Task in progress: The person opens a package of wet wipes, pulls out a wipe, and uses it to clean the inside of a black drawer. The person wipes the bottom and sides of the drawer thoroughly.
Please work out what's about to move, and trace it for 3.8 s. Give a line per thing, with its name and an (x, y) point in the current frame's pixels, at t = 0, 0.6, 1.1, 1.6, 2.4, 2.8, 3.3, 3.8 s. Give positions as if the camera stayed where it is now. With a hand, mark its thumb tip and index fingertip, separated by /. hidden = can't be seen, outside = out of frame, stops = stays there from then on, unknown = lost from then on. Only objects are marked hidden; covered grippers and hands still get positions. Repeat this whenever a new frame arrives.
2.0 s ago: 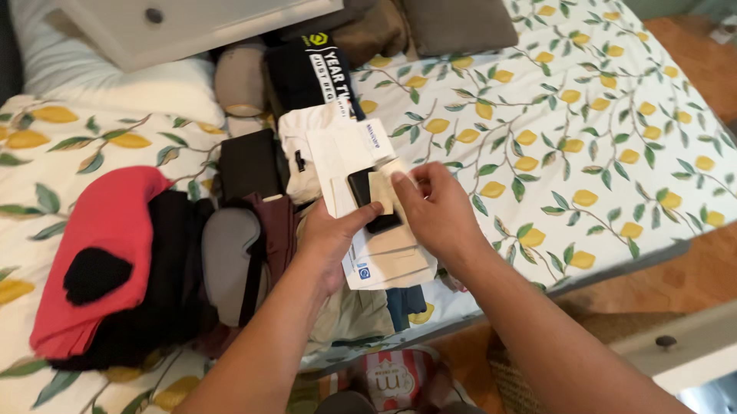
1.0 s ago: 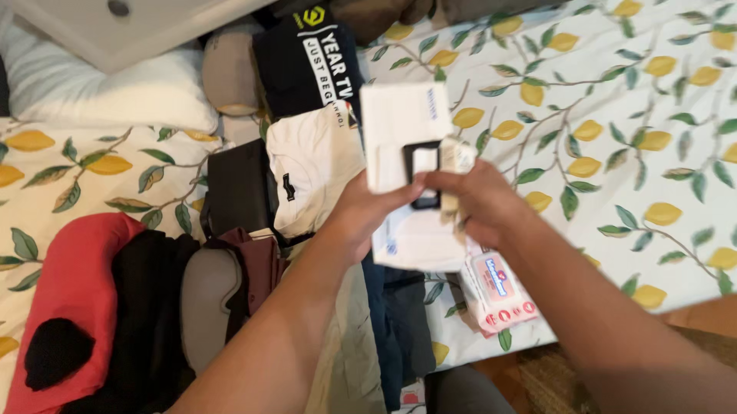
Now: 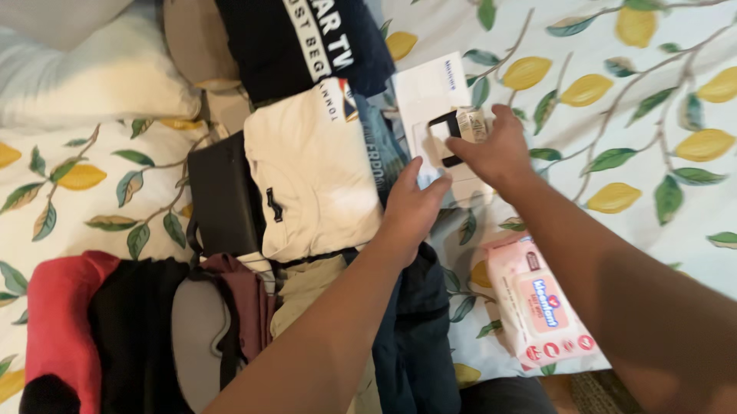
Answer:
stack of white envelopes with small black case: (443, 132) (419, 148) stops
pink pack of wet wipes: (539, 301) (492, 292) (506, 356) outside outside outside outside outside
left hand: (447, 176)/(420, 161) (470, 297)/(461, 281) outside unknown
right hand: (450, 143)/(499, 106) (500, 328)/(509, 316) outside unknown

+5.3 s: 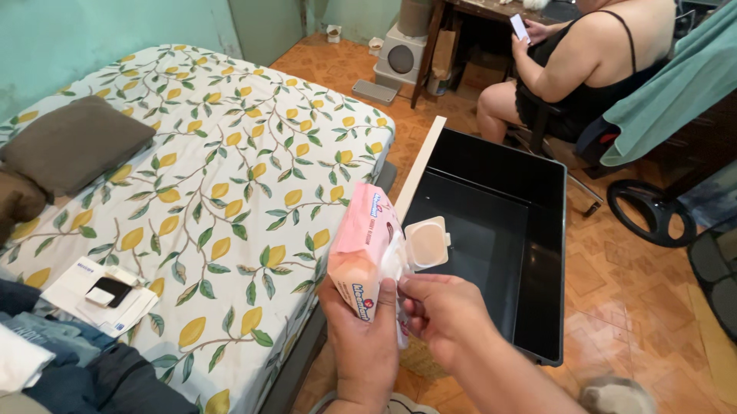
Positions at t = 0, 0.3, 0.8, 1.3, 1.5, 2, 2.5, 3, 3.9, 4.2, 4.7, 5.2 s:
pink pack of wet wipes: (368, 259) (349, 267) (348, 303) (341, 297) (338, 302) (335, 302) (340, 293) (353, 293) (379, 272) (369, 270) (370, 268) (371, 287)
white wet wipe: hidden hidden hidden hidden hidden hidden hidden hidden (493, 181) (496, 243) (450, 343) (450, 367)
left hand: (388, 284)/(351, 273) (367, 288)/(331, 276) (361, 293)/(328, 272) (337, 280)/(321, 277) (341, 282)/(317, 285) (332, 283)/(313, 281) (343, 274)/(321, 274) (346, 273)/(327, 271) (373, 254)/(347, 251) (355, 251)/(338, 259) (374, 253)/(347, 247) (378, 272)/(351, 265)
right hand: (405, 281)/(403, 284) (389, 283)/(393, 290) (354, 267)/(354, 273) (354, 283)/(359, 281) (361, 287)/(368, 290) (363, 283)/(374, 288) (363, 286)/(370, 284) (370, 269)/(376, 283) (561, 118)/(529, 121) (484, 139)/(470, 160) (395, 269)/(398, 257) (403, 282)/(414, 290)

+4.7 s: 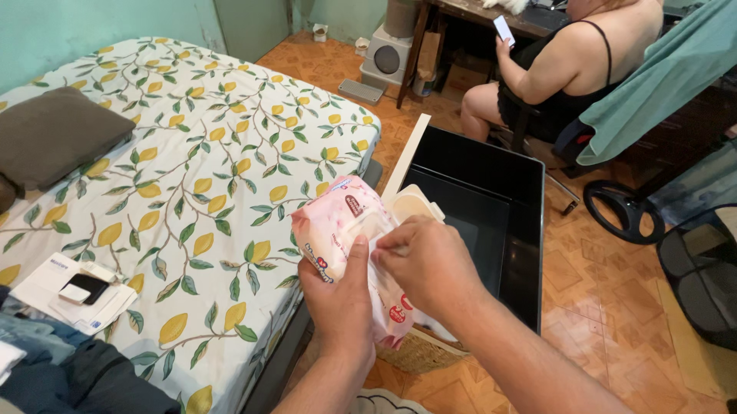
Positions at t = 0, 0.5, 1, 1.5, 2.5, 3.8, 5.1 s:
pink pack of wet wipes: (355, 255) (356, 274) (347, 286) (314, 296) (177, 294) (187, 298) (187, 298)
white wet wipe: (433, 325) (433, 350) (420, 355) (348, 332) (322, 255) (341, 215) (488, 190)
left hand: (359, 240)/(331, 236) (362, 259)/(336, 254) (348, 275)/(325, 265) (315, 279)/(298, 279) (164, 292)/(179, 285) (314, 188)/(325, 201) (398, 193)/(417, 179)
right hand: (380, 256)/(382, 244) (387, 268)/(398, 277) (369, 269)/(393, 271) (341, 273)/(344, 286) (346, 198)/(328, 217) (355, 170)/(349, 177) (553, 152)/(539, 164)

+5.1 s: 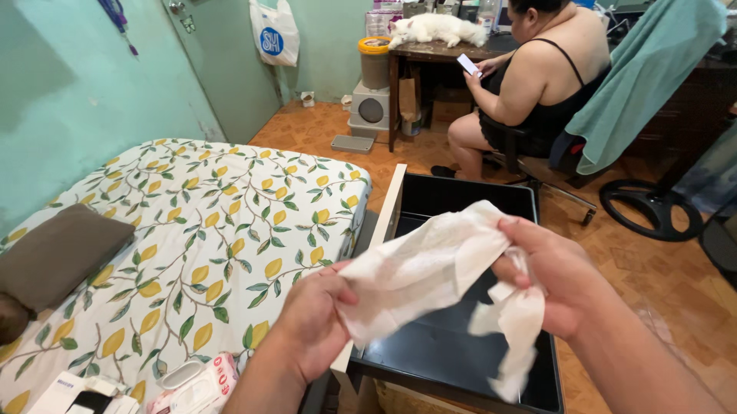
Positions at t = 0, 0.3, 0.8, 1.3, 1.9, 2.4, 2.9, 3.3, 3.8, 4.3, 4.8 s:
white wet wipe: (443, 270) (362, 295) (394, 287) (394, 289) (401, 292) (452, 271) (423, 327) (444, 350) (457, 360) outside (482, 308)
left hand: (350, 291)/(375, 266) (333, 265)/(363, 261) (322, 247)/(389, 250) (382, 273)/(393, 270) (342, 299)/(342, 296) (342, 302)/(365, 299) (360, 299)/(403, 292) (390, 317)/(422, 321) (464, 347)/(471, 338) (516, 396)/(514, 412) (391, 341)/(396, 339)
right hand: (502, 220)/(491, 235) (453, 288)/(454, 276) (445, 243)/(437, 236) (445, 268)/(432, 281) (460, 261)/(430, 258) (460, 220)/(436, 228) (469, 272)/(439, 273) (498, 325)/(479, 327) (474, 326)/(449, 336) (514, 368)/(478, 392) (499, 292)/(486, 310)

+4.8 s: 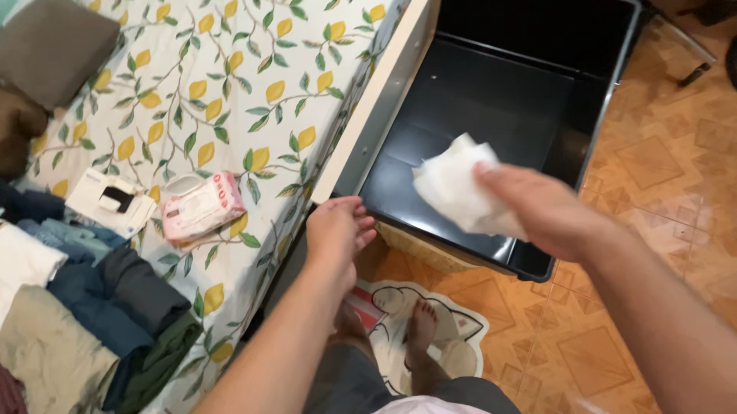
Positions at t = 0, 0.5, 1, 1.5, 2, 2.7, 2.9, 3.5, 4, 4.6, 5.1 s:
white wet wipe: (463, 186) (396, 215) (329, 201) (318, 202) (404, 247) (405, 254) (417, 257) (453, 273) (460, 272) (443, 255) (425, 240)
black drawer with cream front: (484, 121) (474, 122) (447, 125) (438, 128) (425, 125) (426, 127) (440, 130) (458, 137) (478, 138) (457, 119) (475, 122)
left hand: (350, 204)/(359, 201) (312, 184)/(304, 177) (307, 183)/(308, 180) (309, 196)/(309, 198) (305, 197)/(304, 191) (306, 203)/(289, 211) (326, 218)/(330, 235) (372, 229)/(379, 239) (397, 229)/(410, 236) (421, 233)/(426, 243) (408, 224)/(411, 235)
right hand: (490, 172)/(470, 188) (401, 215)/(409, 225) (334, 209)/(337, 209) (317, 214)/(331, 215) (410, 244)/(417, 243) (414, 256)/(421, 266) (423, 261)/(425, 255) (470, 264)/(475, 290) (474, 269)/(484, 290) (459, 253)/(463, 265) (428, 250)/(440, 256)

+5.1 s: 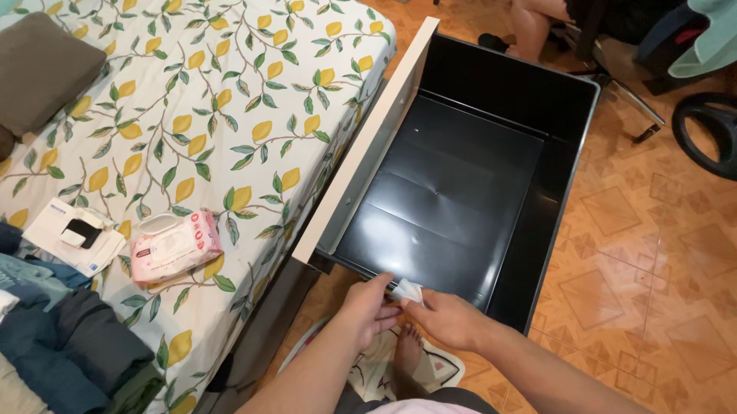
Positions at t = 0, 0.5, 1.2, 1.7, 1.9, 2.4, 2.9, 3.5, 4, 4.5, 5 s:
white wet wipe: (407, 292) (382, 283) (422, 296) (408, 291) (398, 301) (420, 302) (414, 266) (414, 286) (373, 263) (362, 248) (344, 213)
black drawer with cream front: (455, 178) (439, 169) (444, 166) (441, 170) (438, 176) (456, 148) (472, 146) (437, 155) (420, 154) (413, 170) (421, 190)
left hand: (390, 274)/(392, 285) (360, 273)/(365, 281) (382, 263)/(392, 268) (381, 267)/(390, 268) (377, 281)/(387, 281) (381, 271)/(383, 258) (397, 240)/(397, 229) (346, 217)/(348, 217) (326, 222)/(328, 229) (312, 216)/(332, 212) (305, 193)/(310, 195)
right hand: (410, 303)/(421, 308) (388, 307)/(388, 288) (417, 318)/(431, 312) (412, 320)/(418, 308) (397, 332)/(401, 317) (425, 292)/(423, 305) (430, 268)/(413, 271) (412, 271)/(416, 291) (373, 254)/(367, 275) (358, 236)/(350, 249) (348, 219)/(344, 233)

